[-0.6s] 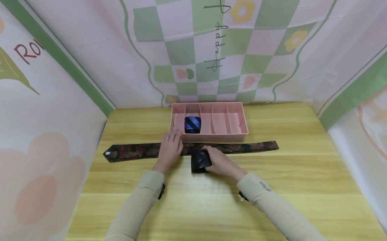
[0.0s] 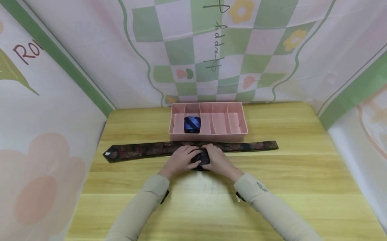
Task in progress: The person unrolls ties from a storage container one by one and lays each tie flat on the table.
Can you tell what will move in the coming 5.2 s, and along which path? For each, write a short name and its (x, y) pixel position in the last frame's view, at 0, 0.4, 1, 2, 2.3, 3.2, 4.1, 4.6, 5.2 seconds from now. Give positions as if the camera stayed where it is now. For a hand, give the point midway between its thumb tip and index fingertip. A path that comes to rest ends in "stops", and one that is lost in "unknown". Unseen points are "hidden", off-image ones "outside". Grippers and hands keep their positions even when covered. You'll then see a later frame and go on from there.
navy floral tie: (202, 159) (201, 158) (201, 160) (202, 160) (203, 160) (201, 162) (198, 163) stops
left hand: (208, 156) (207, 156) (206, 157) (200, 159) (207, 161) (204, 168) (194, 169) (185, 168) (186, 166)
right hand: (210, 156) (210, 156) (211, 157) (211, 157) (212, 156) (220, 156) (224, 157) (229, 156) (233, 158)

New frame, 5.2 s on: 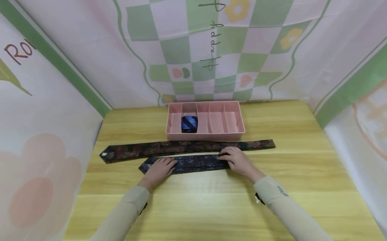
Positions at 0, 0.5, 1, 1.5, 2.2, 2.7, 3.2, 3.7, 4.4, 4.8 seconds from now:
left hand: (183, 166) (180, 166) (176, 166) (172, 167) (166, 166) (163, 166) (157, 166) (154, 167) (151, 167) (149, 167)
right hand: (231, 157) (235, 158) (241, 158) (250, 156) (259, 151) (261, 156) (268, 156) (271, 156) (277, 156) (285, 153)

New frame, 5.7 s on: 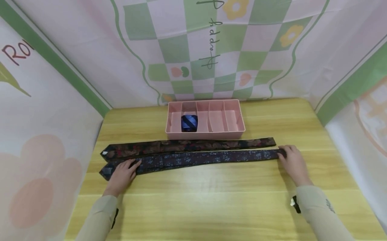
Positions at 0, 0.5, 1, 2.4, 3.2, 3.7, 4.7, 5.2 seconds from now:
left hand: (147, 166) (145, 166) (144, 166) (172, 133) (180, 126) stops
right hand: (288, 151) (288, 150) (287, 149) (291, 135) (247, 118) (220, 114) (198, 121) (198, 122)

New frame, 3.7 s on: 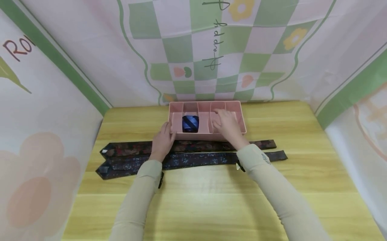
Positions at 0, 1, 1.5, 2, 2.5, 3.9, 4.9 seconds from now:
blue striped tie: (190, 124) (189, 123) (189, 123) (189, 124) (189, 123) (201, 123) (204, 160)
right hand: (221, 115) (199, 122) (200, 122) (200, 121) (199, 121) (214, 122) (214, 158)

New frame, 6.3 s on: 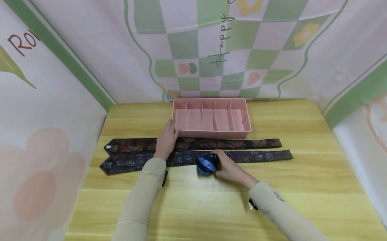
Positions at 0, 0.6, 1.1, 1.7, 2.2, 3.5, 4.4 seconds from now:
left hand: (185, 123) (185, 123) (194, 130) (210, 159) (209, 161) (211, 165) (210, 171)
right hand: (222, 162) (219, 164) (220, 160) (220, 161) (214, 161) (214, 163) (212, 169)

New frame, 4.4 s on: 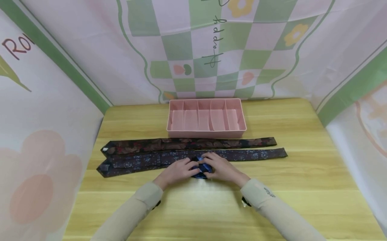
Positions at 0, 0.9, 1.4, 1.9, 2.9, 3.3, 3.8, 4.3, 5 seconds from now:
blue striped tie: (203, 169) (197, 170) (193, 171) (198, 172) stops
left hand: (206, 170) (192, 169) (185, 172) (200, 175) (202, 178) unknown
right hand: (209, 168) (210, 170) (209, 169) (210, 168) (222, 167) (224, 171) (233, 166) (239, 167) (250, 166)

